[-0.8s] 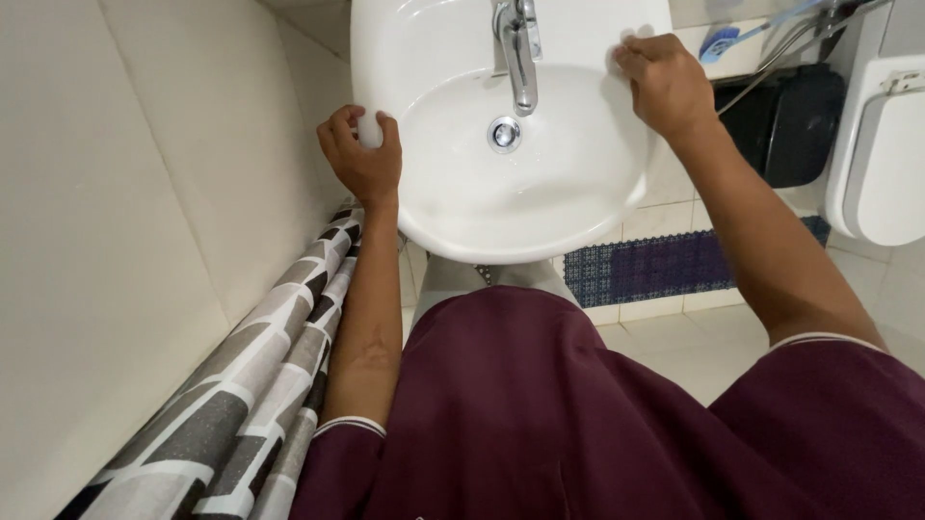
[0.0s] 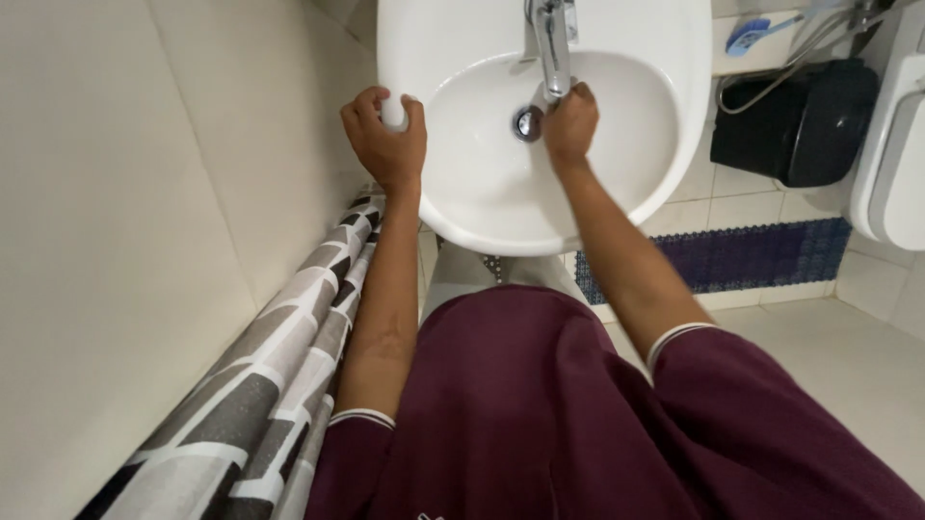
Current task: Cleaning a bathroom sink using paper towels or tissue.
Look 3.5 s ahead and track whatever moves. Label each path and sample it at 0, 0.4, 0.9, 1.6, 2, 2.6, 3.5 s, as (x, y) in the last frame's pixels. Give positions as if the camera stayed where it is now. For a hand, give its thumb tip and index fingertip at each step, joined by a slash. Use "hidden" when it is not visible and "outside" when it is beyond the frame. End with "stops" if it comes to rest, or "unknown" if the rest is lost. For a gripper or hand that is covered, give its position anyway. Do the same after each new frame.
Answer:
crumpled white tissue: (572, 84) (486, 146) (535, 90) (538, 95) (608, 134) (509, 188) (513, 183)
right hand: (556, 102)/(554, 92) (492, 156)/(489, 154) (530, 102)/(533, 102) (550, 100)/(554, 102) (592, 152)/(596, 151) (511, 194)/(505, 198) (519, 186)/(508, 173)

